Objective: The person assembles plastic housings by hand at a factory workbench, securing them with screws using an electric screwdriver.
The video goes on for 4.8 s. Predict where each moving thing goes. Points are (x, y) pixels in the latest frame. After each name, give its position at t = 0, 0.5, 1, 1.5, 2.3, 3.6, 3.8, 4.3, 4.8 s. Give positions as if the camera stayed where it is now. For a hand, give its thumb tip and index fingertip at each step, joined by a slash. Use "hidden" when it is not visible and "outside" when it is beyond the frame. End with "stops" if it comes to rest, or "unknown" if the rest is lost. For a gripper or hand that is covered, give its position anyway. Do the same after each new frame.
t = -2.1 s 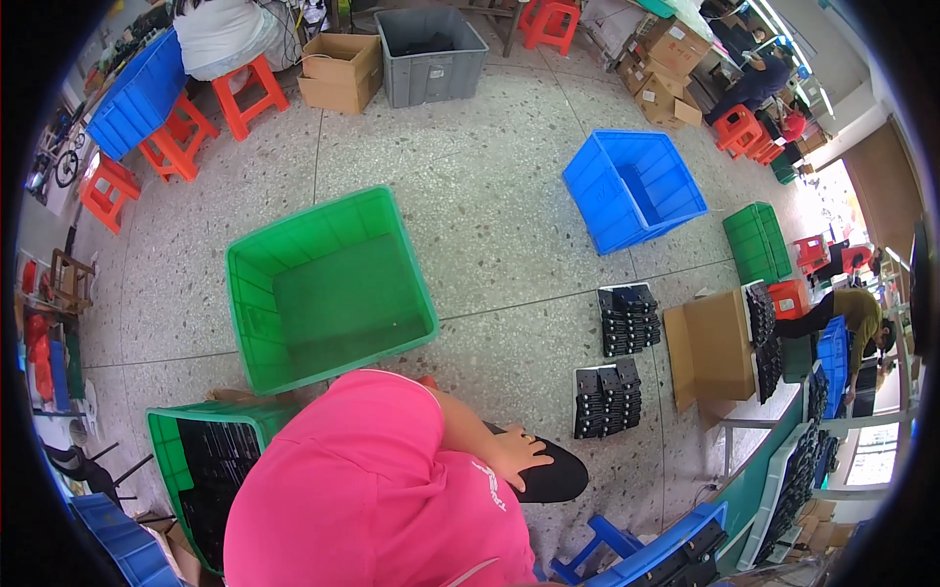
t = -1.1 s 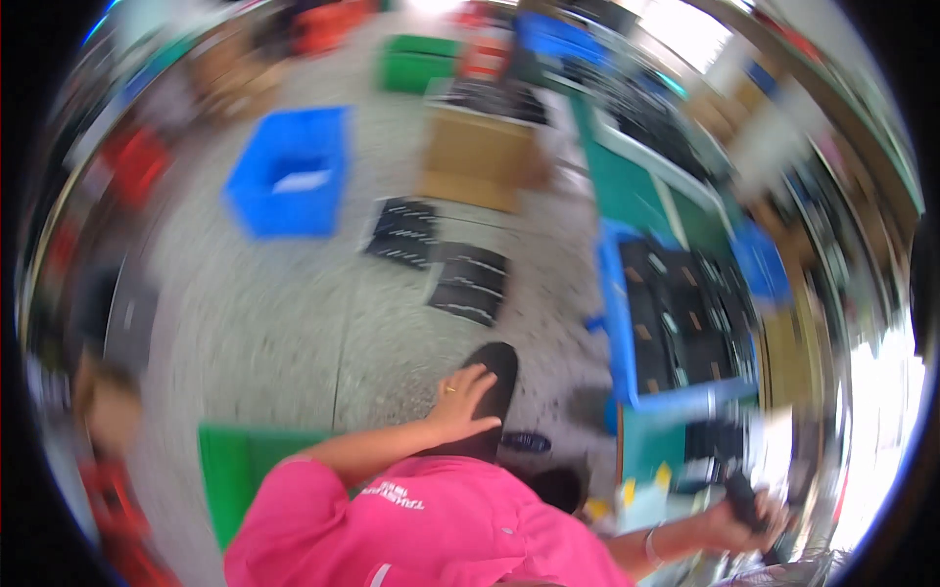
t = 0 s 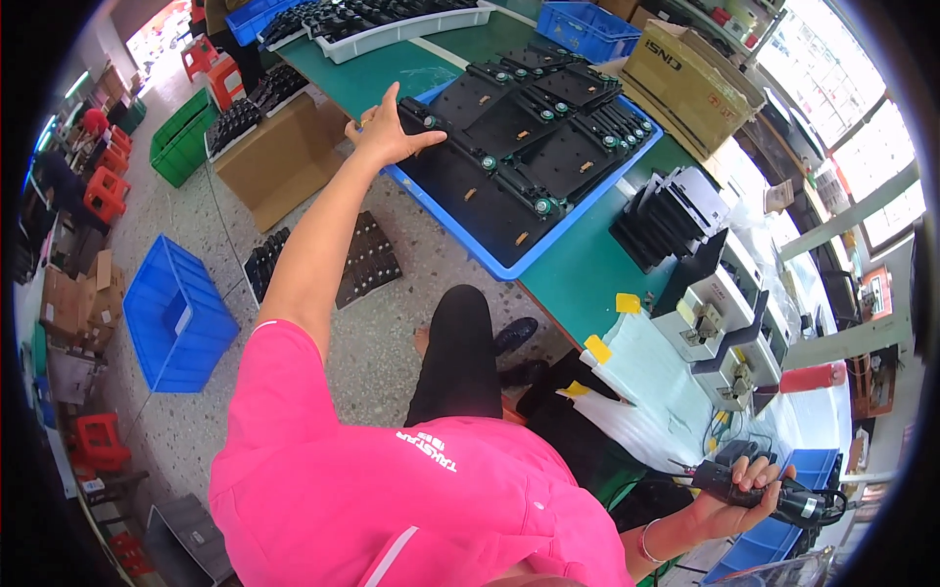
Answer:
black electric screwdriver: (764, 495) (768, 473) (761, 474) (756, 484) (756, 466) (779, 362) (777, 357) (775, 331) (754, 398)
black plastic housing plate: (416, 129) (413, 128) (422, 94) (639, 318) (631, 373) (631, 362) (631, 361) stops
left hand: (442, 142)/(392, 87) (438, 136)/(390, 81) (447, 107)/(404, 38) (602, 353)/(688, 281) (602, 397)/(675, 357) (600, 394)/(644, 341) (603, 394)/(643, 340) (602, 389)/(645, 338) (626, 398)/(647, 383)
right hand: (776, 484)/(790, 461) (779, 460)/(790, 442) (773, 466)/(787, 451) (758, 476)/(778, 453) (758, 455)/(773, 439) (775, 331)/(795, 329) (772, 329)/(793, 327) (766, 304)/(783, 296) (751, 378)/(771, 365)

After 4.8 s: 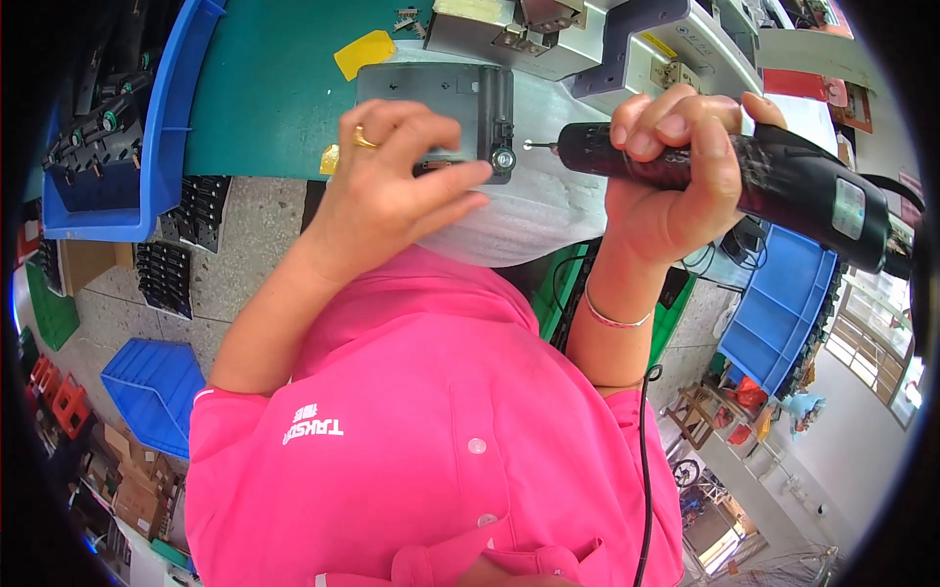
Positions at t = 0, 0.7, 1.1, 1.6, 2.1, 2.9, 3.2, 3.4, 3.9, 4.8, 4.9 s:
black electric screwdriver: (734, 172) (709, 157) (689, 145) (683, 165) (772, 75) (767, 170) (705, 219) (695, 215) (691, 221) (662, 220) (666, 215)
left hand: (461, 200)/(478, 165) (491, 174)/(500, 164) (490, 176)/(494, 170) (490, 181)/(496, 176) (491, 181)/(499, 177) (482, 179)/(498, 170) (475, 175)/(495, 170) (473, 173)/(494, 170) (474, 173)/(494, 170) (477, 178)/(492, 170) (481, 179)/(496, 170)
right hand: (714, 123)/(758, 86) (668, 105)/(713, 75) (593, 89)/(652, 49) (586, 104)/(678, 71) outside/(788, 2) (747, 104)/(811, 73) (676, 173)/(740, 133) (654, 170)/(723, 129) (654, 174)/(733, 140) (583, 163)/(669, 142) (579, 155)/(662, 140)

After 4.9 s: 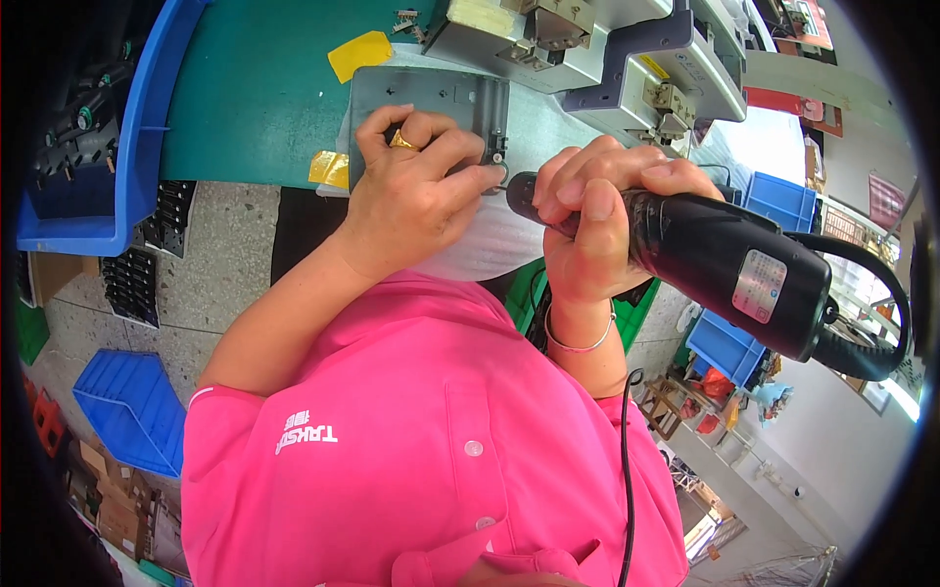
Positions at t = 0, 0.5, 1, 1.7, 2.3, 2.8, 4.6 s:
black electric screwdriver: (664, 236) (781, 278) (789, 224) (787, 219) (646, 193) (629, 180) (797, 198)
black plastic housing plate: (429, 126) (434, 133) (435, 126) (430, 134) (426, 129) (429, 127) (453, 131)
left hand: (469, 188)/(486, 180) (451, 187)/(484, 183) (440, 183)/(479, 180) (379, 172)/(401, 149) (404, 198)/(422, 181) (416, 193)/(427, 177) (432, 189)/(436, 176)
right hand: (586, 177)/(663, 167) (799, 254)/(820, 248) (786, 177)/(816, 183) (792, 181)/(821, 170) (563, 146)/(644, 104) (509, 137)/(583, 88) (778, 147)/(815, 149)

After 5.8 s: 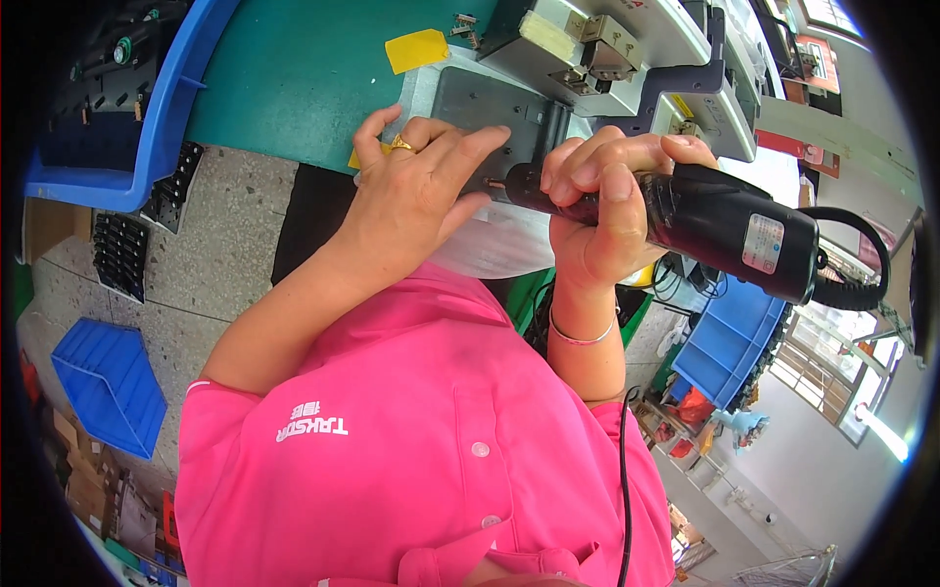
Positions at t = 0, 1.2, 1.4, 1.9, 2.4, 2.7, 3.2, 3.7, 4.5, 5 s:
black electric screwdriver: (668, 208) (727, 292) (725, 279) (723, 277) (715, 267) (706, 256) (697, 263) (696, 271) (776, 209) (773, 174)
black plastic housing plate: (493, 132) (437, 160) outside hidden outside outside outside outside hidden hidden
left hand: (471, 198)/(507, 133) (401, 236)/(425, 123) (335, 63)/outside unknown
right hand: (613, 159)/(681, 132) (724, 272)/(757, 241) (724, 264)/(757, 237) (721, 257)/(747, 234) (699, 243)/(736, 216) (691, 233)/(728, 205) (691, 244)/(718, 211) (689, 248)/(731, 216) (787, 163)/(815, 162) (771, 113)/(810, 122)

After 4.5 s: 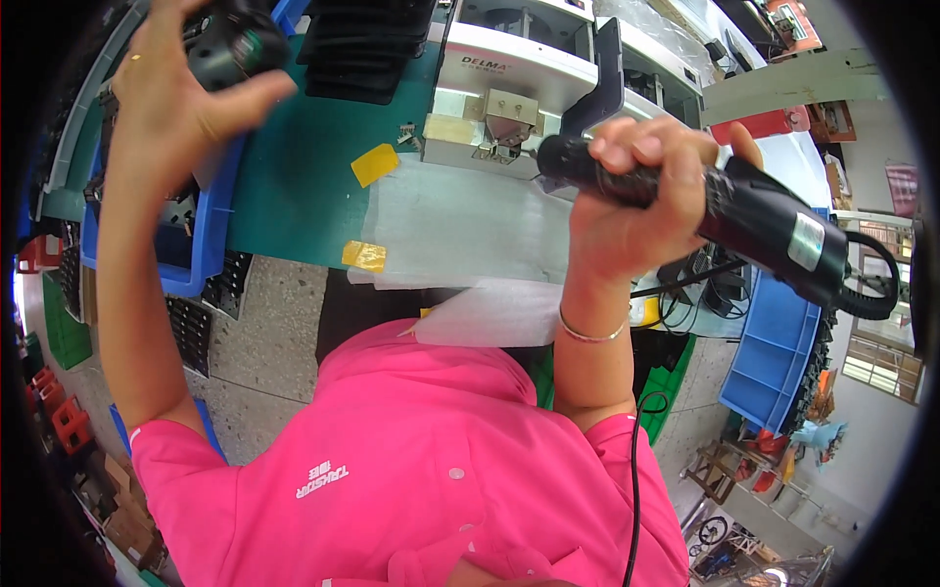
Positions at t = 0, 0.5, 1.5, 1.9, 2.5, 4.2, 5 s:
black electric screwdriver: (702, 201) (672, 165) (643, 207) (614, 254) (593, 258) (655, 243) (606, 285)
black plastic housing plate: (232, 47) (412, 252) (426, 235) (423, 235) (424, 235) (432, 222) (431, 223)
left hand: (288, 108)/outside (452, 304)/(490, 218) (458, 298)/(464, 259) (461, 291)/(468, 283) (469, 284)/(465, 277) (470, 263)/(480, 260) (469, 262)/(481, 262)
right hand: (681, 144)/(741, 121) (627, 103)/(704, 79) (617, 178)/(654, 97) (566, 228)/(630, 163) (512, 222)/(572, 185) (621, 208)/(683, 142) (546, 255)/(622, 201)

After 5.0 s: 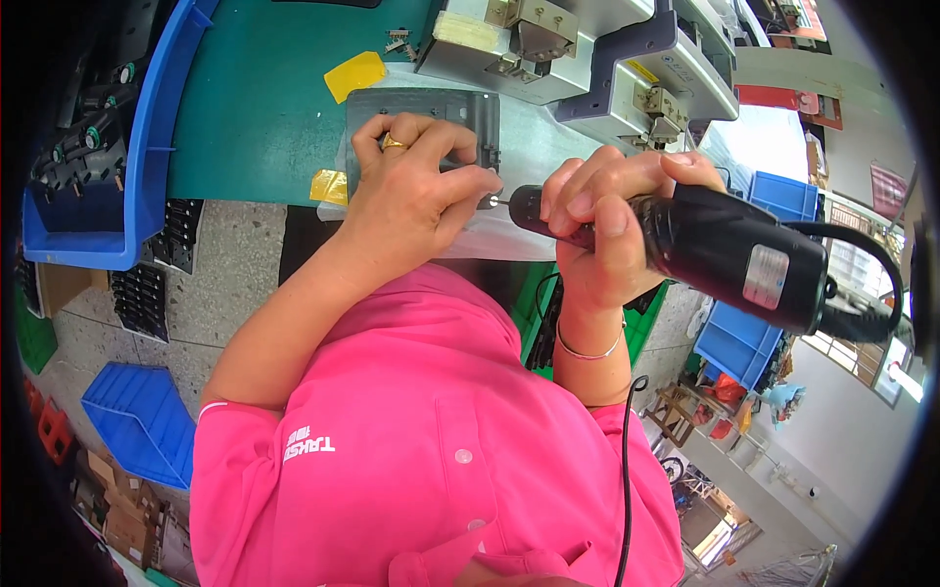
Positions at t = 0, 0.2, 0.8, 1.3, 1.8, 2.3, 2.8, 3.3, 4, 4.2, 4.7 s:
black electric screwdriver: (668, 239) (659, 249) (748, 263) (787, 227) (793, 215) (766, 238) (638, 216) (616, 207) (579, 176) (725, 262) (781, 235)
left hand: (469, 193)/(485, 194) (470, 194)/(483, 194) (459, 197)/(483, 190) (455, 192)/(480, 185) (452, 193)/(480, 185) (414, 205)/(424, 173) (410, 206)/(410, 198) (414, 206)/(412, 200) (411, 205)/(412, 193) (422, 209)/(424, 197) unknown
right hand: (605, 195)/(689, 150) (596, 199)/(673, 180) (740, 228)/(784, 214) (775, 173)/(814, 184) (772, 160)/(813, 165) (774, 209)/(815, 185) (570, 184)/(642, 118) (520, 168)/(606, 104) (459, 165)/(539, 99) (685, 208)/(747, 191) (778, 184)/(814, 195)

